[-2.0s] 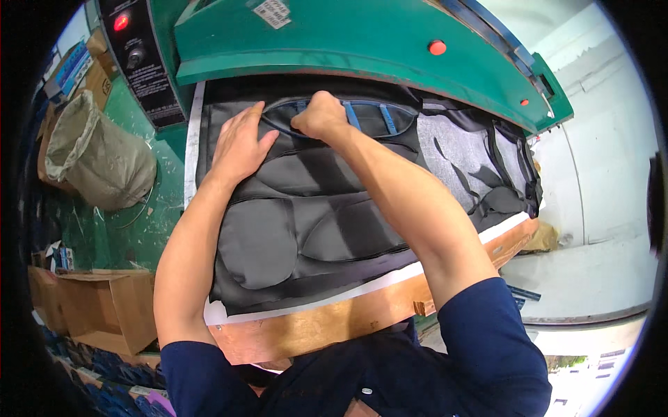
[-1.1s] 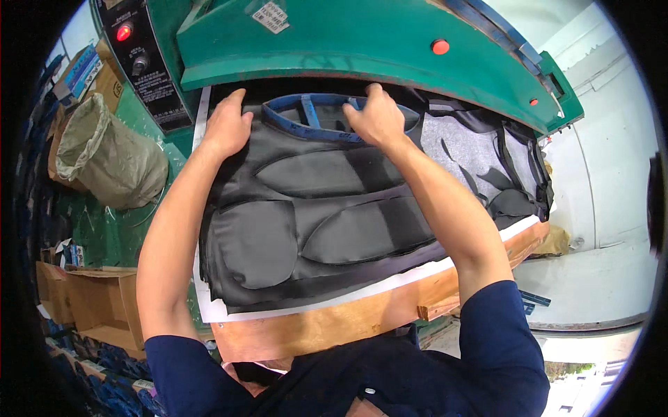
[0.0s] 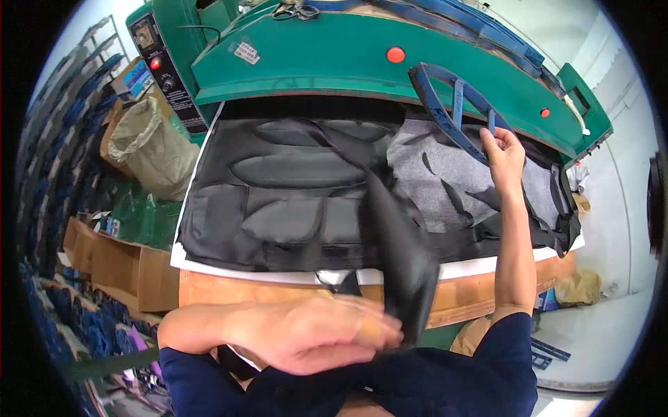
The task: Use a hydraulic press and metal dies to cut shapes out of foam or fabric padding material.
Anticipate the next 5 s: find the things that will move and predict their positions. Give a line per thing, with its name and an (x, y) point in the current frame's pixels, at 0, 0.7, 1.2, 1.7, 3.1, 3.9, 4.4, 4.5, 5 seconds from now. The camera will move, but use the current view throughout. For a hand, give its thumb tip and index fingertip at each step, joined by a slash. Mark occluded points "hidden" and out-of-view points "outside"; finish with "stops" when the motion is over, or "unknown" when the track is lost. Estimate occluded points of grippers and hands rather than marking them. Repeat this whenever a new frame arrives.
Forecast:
blue oval cutting die: (461, 113) (385, 143) (442, 198) (404, 186) (340, 111) (333, 112) (335, 114) (335, 114) (341, 114)
black scrap fabric strip: (402, 250) (356, 289) stops
left hand: (354, 351)/(372, 341) (252, 269)/(243, 254) (347, 147)/(339, 130) (342, 156)/(358, 135) (313, 119)/(311, 109) (306, 118)/(304, 112) (307, 119)/(305, 113) (307, 120)/(307, 113) (302, 124)/(292, 95)
right hand: (481, 131)/(483, 132) (409, 150)/(411, 141) (448, 190)/(441, 178) (423, 190)/(406, 180) (403, 121)/(412, 108) (372, 148)/(376, 133) (376, 146)/(382, 129) (387, 136)/(397, 119) (398, 130)/(411, 111)

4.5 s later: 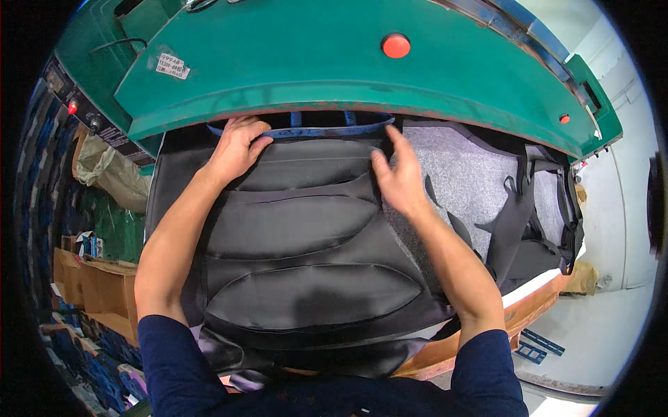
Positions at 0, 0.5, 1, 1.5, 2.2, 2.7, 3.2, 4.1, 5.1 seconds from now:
blue oval cutting die: (305, 127) (313, 128) (305, 125) (309, 128) (302, 126) (296, 123) (293, 122) (311, 124) (318, 123)
wooden sliding tray: (430, 357) (430, 357) (430, 357) (430, 357) (430, 357) (430, 357) (430, 357) (430, 357) (447, 336)
left hand: (268, 140)/(267, 131) (261, 147)/(243, 110) (258, 179)/(250, 153) (229, 129)/(208, 122) (208, 126)/(205, 117) (204, 131)/(197, 114) (200, 132)/(194, 114) (231, 125)/(223, 117) (391, 373)/(392, 368)
right hand: (375, 156)/(389, 130) (389, 143)/(406, 116) (355, 172)/(353, 154) (356, 170)/(360, 141) (345, 151)/(358, 121) (338, 152)/(350, 122) (338, 149)/(348, 119) (355, 151)/(368, 118) (510, 313)/(511, 306)

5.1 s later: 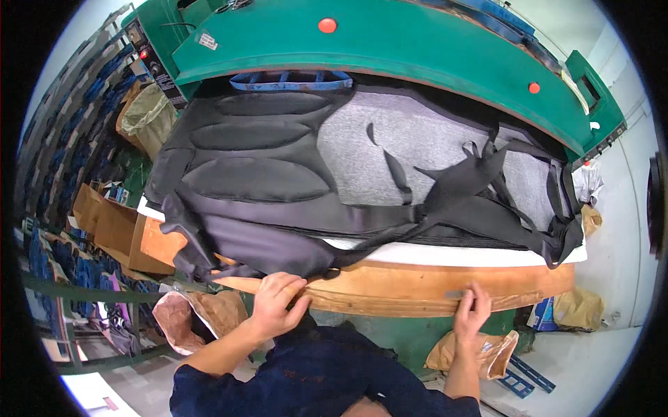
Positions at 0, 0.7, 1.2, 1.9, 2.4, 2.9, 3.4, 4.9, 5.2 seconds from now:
left hand: (302, 294)/(300, 281) (306, 281)/(306, 275) (305, 278)/(301, 270) (330, 90)/(336, 56) (335, 97)/(338, 70) (345, 128)/(343, 103) (318, 290)/(311, 286) (329, 304)/(321, 302) (325, 304)/(318, 299)
right hand: (471, 294)/(472, 286) (463, 296)/(462, 293) (470, 294)/(467, 295) (535, 124)/(551, 118) (524, 128)/(544, 119) (517, 175)/(513, 165) (454, 303)/(448, 295) (445, 302)/(447, 305) (441, 304)/(444, 306)

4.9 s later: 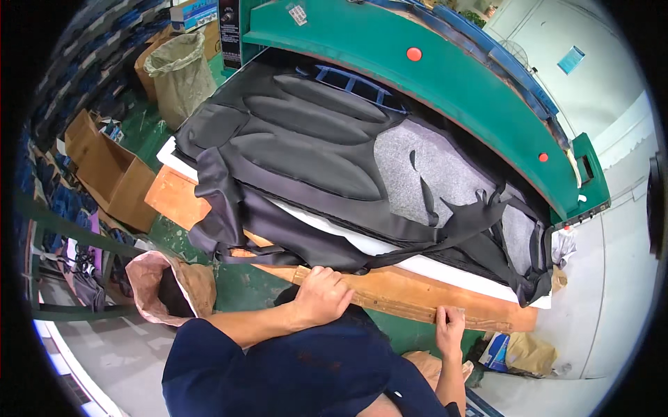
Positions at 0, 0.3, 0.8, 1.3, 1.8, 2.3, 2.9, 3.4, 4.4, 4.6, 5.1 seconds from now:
blue oval cutting die: (351, 85) (351, 85) (351, 85) (345, 82) (346, 84) (345, 83) (344, 86) (347, 85) (364, 78) (386, 46) outside
left hand: (351, 293)/(343, 289) (348, 292)/(341, 287) (330, 216)/(337, 203) (314, 85)/(315, 85) (311, 84)/(312, 85) (311, 78)/(312, 76) (308, 86)/(309, 82) (309, 86)/(311, 81) (304, 144)/(304, 131) (328, 114)/(325, 103) outside
right hand: (439, 310)/(439, 313) (437, 310)/(438, 313) (445, 271)/(444, 269) (360, 112)/(363, 103) (357, 100)/(361, 100) (355, 93)/(361, 98) (351, 95)/(360, 103) (353, 91)/(362, 99) (372, 105)/(385, 105) (397, 67)/(411, 65) (511, 237)/(519, 227)

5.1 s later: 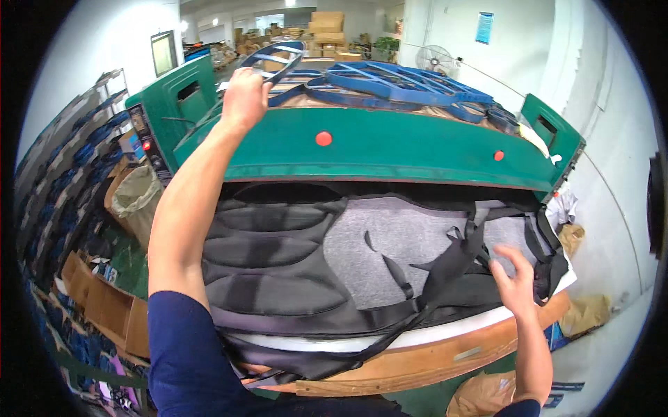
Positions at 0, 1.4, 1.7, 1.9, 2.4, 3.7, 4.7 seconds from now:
blue oval cutting die: (267, 65) (286, 83) (286, 83) (286, 83) (286, 83) hidden hidden
small rounded cutting die: (503, 118) (503, 118) (503, 118) (503, 118) (503, 118) (503, 108) (205, 203)
left hand: (267, 85)/(258, 87) (286, 306)/(279, 290) (295, 362)/(293, 354) (307, 368)/(307, 364) (315, 368)/(316, 364) (317, 370)/(314, 367) (203, 319)/(190, 304)
right hand: (492, 267)/(496, 254) (469, 288)/(467, 285) (457, 280)/(456, 276) (456, 284)/(456, 282) (513, 268)/(515, 267) (502, 131)/(507, 126) (233, 222)/(234, 210)

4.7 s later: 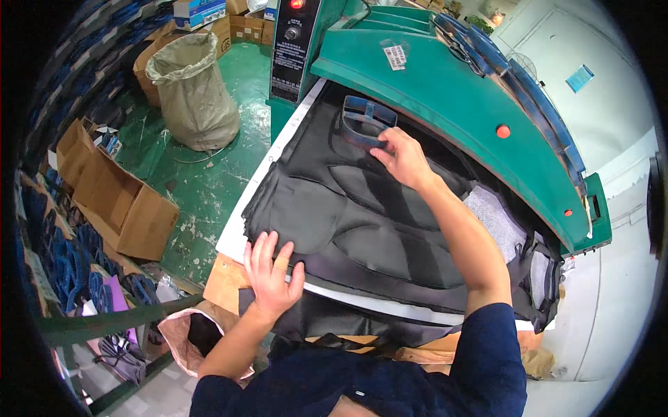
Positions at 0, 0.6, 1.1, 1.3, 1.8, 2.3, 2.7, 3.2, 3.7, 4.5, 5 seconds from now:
small rounded cutting die: (367, 121) (353, 108) (367, 111) (352, 111) (350, 112) (352, 112) (350, 112) (352, 111) (350, 111) (419, 159) hidden
black scrap fabric strip: (350, 323) (350, 323) (350, 323) (350, 323) (350, 323) (350, 323) (350, 323) (350, 323) (350, 323) (425, 308) (478, 346)
left hand: (298, 264)/(289, 245) (295, 272)/(286, 250) (333, 149)/(334, 122) (346, 125)/(342, 101) (340, 128)/(334, 116) (340, 129)/(335, 118) (340, 129)/(334, 118) (340, 128)/(335, 117) (338, 125)/(333, 109) (355, 328)/(368, 316) (518, 397)/(529, 386)
right hand: (375, 154)/(383, 141) (362, 131)/(367, 121) (464, 237)/(467, 226) (484, 298)/(487, 291) (472, 331)/(478, 323) (472, 332)/(478, 323) (471, 332)/(478, 322) (471, 330)/(477, 321) (469, 329)/(479, 315) (460, 334)/(466, 329) (462, 370)/(475, 353)

